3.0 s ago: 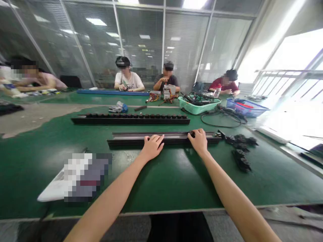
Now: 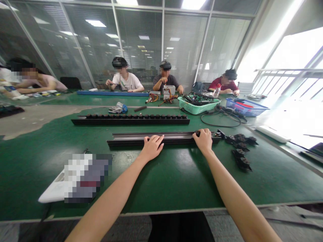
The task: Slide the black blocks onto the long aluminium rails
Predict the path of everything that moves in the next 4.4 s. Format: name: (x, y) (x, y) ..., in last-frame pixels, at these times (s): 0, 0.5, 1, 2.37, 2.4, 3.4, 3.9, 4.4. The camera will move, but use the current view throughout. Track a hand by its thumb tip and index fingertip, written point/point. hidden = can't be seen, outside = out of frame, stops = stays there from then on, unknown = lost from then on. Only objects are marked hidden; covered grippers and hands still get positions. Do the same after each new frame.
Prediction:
small black block: (198, 134) (199, 134) (199, 134) (202, 134) (202, 134) (203, 134) stops
right hand: (195, 134)/(197, 133) (196, 133)/(197, 133) (197, 133)/(198, 132) (200, 133)/(201, 132) (200, 133)/(201, 132) (201, 133)/(203, 132) stops

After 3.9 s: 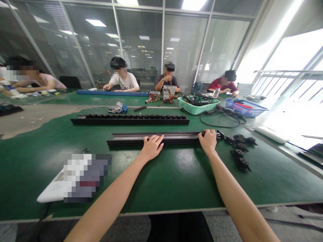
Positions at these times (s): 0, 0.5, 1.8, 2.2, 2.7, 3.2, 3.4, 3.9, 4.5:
small black block: (203, 134) (204, 134) (207, 134) (208, 134) (209, 134) (210, 134) stops
right hand: (201, 133)/(203, 132) (202, 133)/(204, 132) (205, 134)/(207, 132) (206, 133)/(208, 132) (207, 134)/(209, 132) (208, 133)/(210, 132) stops

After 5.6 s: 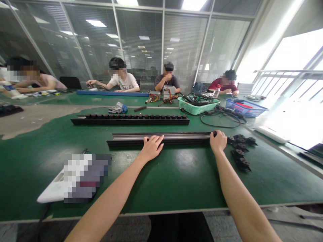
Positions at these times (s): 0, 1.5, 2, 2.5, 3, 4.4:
small black block: (215, 134) (217, 134) (219, 134) (222, 134) (222, 135) hidden
right hand: (212, 133)/(214, 132) (211, 134)/(216, 134) (214, 133)/(218, 134) (217, 132)/(220, 134) (221, 133)/(225, 134) (215, 131)/(217, 126)

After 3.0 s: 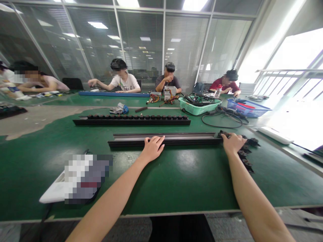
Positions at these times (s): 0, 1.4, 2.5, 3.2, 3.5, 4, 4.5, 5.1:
empty long black aluminium rail: (166, 141) (166, 141) (165, 143) (195, 137) (216, 139) (221, 145) (226, 144) (235, 142)
right hand: (223, 133)/(228, 134) (218, 131)/(219, 126) (174, 152)/(175, 139) (193, 141)/(203, 140) (212, 141)/(224, 144) (217, 148)/(229, 151) (221, 147)/(233, 148) (230, 146)/(242, 144)

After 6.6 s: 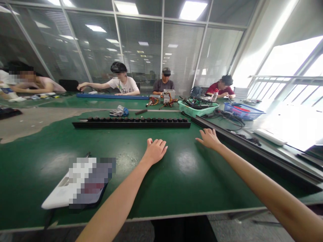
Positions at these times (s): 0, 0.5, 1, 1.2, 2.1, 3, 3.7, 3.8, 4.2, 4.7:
long rail filled with black blocks: (132, 124) (132, 124) (130, 124) (131, 124) (138, 137) (147, 142) (143, 141) (143, 143) (143, 145) (147, 145)
left hand: (167, 147)/(166, 145) (166, 149)/(164, 148) (166, 149)/(163, 149) (166, 150)/(163, 149) (163, 148)/(163, 145) (155, 139)/(149, 133) (156, 141)/(147, 135) (156, 141)/(147, 136) (157, 144)/(146, 138) (158, 145)/(149, 139)
right hand: (197, 138)/(200, 132) (168, 129)/(167, 124) (167, 126)/(165, 123) (166, 128)/(164, 124) (181, 146)/(179, 142) (190, 149)/(191, 147) (187, 142)/(188, 140) (187, 143)/(188, 141) (188, 144)/(189, 142) (193, 148)/(194, 146)

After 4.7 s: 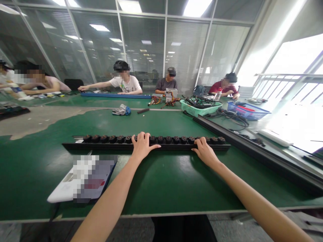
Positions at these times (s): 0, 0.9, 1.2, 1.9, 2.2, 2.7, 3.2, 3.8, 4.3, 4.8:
small black block: (221, 140) hidden hidden (219, 135) (221, 136) (223, 136) (223, 136) (225, 136) (227, 137) (228, 137)
right hand: (193, 147)/(194, 145) (226, 133)/(227, 133) (223, 138)/(222, 137) (217, 136)/(218, 133) (216, 136)/(219, 134) (217, 136)/(218, 135) (217, 136)/(221, 135) (218, 136)/(220, 135) (219, 136)/(222, 135) (221, 136)/(224, 136)

